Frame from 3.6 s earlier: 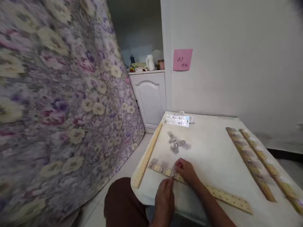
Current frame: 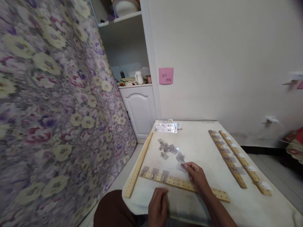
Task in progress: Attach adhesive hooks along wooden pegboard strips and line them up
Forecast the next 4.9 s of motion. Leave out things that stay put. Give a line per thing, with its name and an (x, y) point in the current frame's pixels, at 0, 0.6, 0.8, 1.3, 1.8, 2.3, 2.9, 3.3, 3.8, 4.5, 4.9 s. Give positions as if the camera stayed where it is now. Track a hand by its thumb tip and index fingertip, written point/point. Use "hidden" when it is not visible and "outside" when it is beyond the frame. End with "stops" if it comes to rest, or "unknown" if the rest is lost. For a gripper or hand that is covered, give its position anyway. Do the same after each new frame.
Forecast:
clear adhesive hook: (183, 166) (179, 174) (178, 176) stops
left hand: (166, 195)/(169, 195) (179, 175)/(179, 179) (178, 177)/(177, 182) (178, 185)/(177, 190) (172, 193)/(175, 191) (171, 203)/(175, 186) (171, 203)/(175, 186) (170, 203)/(175, 186) (170, 203)/(175, 186) (170, 202)/(175, 185) (170, 200)/(175, 187)
right hand: (185, 164)/(184, 168) (182, 173)/(184, 178) (182, 176)/(182, 176) (180, 176)/(176, 173) (176, 174)/(173, 173) (177, 174)/(173, 173) (177, 174)/(174, 174) (177, 174)/(174, 174) (177, 179)/(175, 174) (176, 179)/(175, 173) (179, 171)/(178, 171)

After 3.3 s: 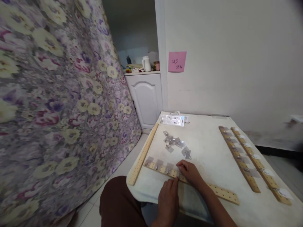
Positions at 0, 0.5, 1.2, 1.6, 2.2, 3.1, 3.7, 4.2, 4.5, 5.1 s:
clear adhesive hook: (187, 154) (187, 154) (187, 154) (187, 154) (189, 154) (193, 156) (197, 165) (193, 173) stops
left hand: (172, 195)/(178, 179) (172, 195)/(178, 179) (171, 193)/(178, 178) (172, 192)/(178, 180) (173, 193)/(179, 188) (172, 193)/(179, 188) (175, 195)/(182, 190) (187, 191)/(191, 186) stops
right hand: (181, 167)/(177, 167) (180, 172)/(178, 167) (179, 173)/(178, 166) (183, 165)/(182, 165) (193, 157)/(190, 158) (195, 157)/(194, 158) (198, 161)/(199, 166) (192, 171)/(192, 171) stops

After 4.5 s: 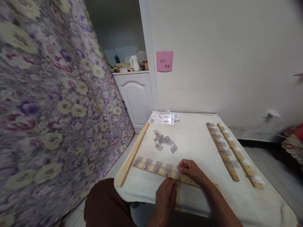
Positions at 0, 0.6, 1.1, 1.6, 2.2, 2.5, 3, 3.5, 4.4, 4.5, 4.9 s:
clear adhesive hook: (174, 148) (174, 148) (174, 148) (174, 148) (174, 148) (174, 148) (174, 148) (174, 148) (173, 148) (174, 149) (185, 157)
left hand: (175, 187)/(178, 182) (174, 188)/(179, 181) (176, 185)/(180, 181) (175, 186)/(180, 180) (175, 186)/(179, 181) (174, 186)/(179, 181) (174, 187)/(179, 181) (173, 187)/(179, 180) (172, 190)/(178, 187) stops
right hand: (180, 170)/(180, 170) (181, 169)/(180, 170) (181, 169)/(180, 168) (181, 170)/(180, 168) (181, 169)/(179, 168) (180, 173)/(179, 168) (180, 174)/(178, 168) (180, 174)/(179, 167) (177, 147)/(177, 148) (178, 147)/(178, 149) (189, 156)/(189, 158)

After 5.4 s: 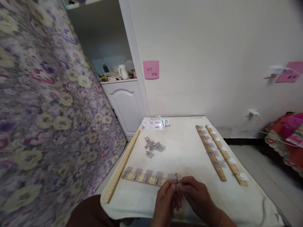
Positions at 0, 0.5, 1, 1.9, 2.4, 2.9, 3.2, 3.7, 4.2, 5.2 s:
clear adhesive hook: (177, 182) (177, 185) (178, 187) (179, 189) (186, 185) (186, 183) stops
left hand: (175, 182)/(179, 186) (177, 187)/(176, 195) (178, 190)/(179, 196) (180, 191)/(180, 194) (184, 199)/(186, 200) (180, 208)/(186, 197) (179, 207)/(185, 195) (178, 208)/(183, 191) (177, 209)/(184, 192) (177, 207)/(183, 191)
right hand: (184, 191)/(179, 192) (187, 182)/(182, 182) (187, 181)/(183, 188) (187, 180)/(184, 179) (188, 182)/(188, 184) (187, 178)/(187, 180) (185, 177)/(187, 180) (184, 177)/(186, 180) (184, 177)/(186, 181) (183, 184)/(183, 178)

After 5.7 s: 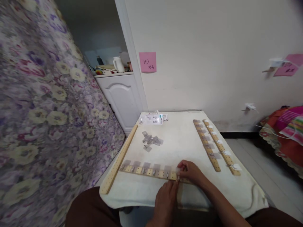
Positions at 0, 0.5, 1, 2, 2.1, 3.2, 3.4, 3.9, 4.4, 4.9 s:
clear adhesive hook: (179, 173) (183, 174) (181, 173) (177, 170) (177, 171) (180, 173) (179, 173) (182, 176) (190, 174) (190, 174)
left hand: (172, 194)/(179, 181) (171, 197)/(178, 181) (171, 197)/(179, 180) (172, 196)/(179, 181) (172, 196)/(179, 181) (172, 196)/(178, 181) (172, 196)/(179, 180) (172, 197)/(179, 181) (171, 197)/(177, 184) (146, 150)/(149, 148)
right hand: (179, 175)/(178, 169) (180, 173)/(180, 168) (180, 174)/(180, 169) (181, 175)/(181, 169) (181, 175)/(181, 169) (180, 174)/(179, 168) (180, 174)/(179, 169) (179, 171)/(178, 168) (184, 165)/(182, 165) (189, 165)/(187, 166)

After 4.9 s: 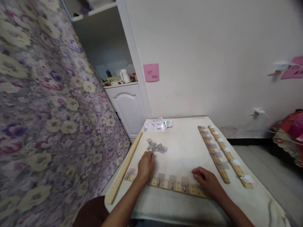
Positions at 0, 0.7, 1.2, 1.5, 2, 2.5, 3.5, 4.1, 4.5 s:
clear adhesive hook: (152, 154) (154, 153) (189, 170) (195, 177) (198, 186) stops
left hand: (151, 158)/(153, 155) (150, 152)/(151, 154) (185, 172)/(187, 175) (190, 180)/(193, 178) (198, 218)/(204, 226) (197, 209)/(203, 204) (193, 210)/(200, 194) stops
right hand: (195, 175)/(193, 175) (196, 173)/(194, 173) (196, 171)/(194, 170) (200, 172)/(198, 173) (199, 179)/(197, 181) stops

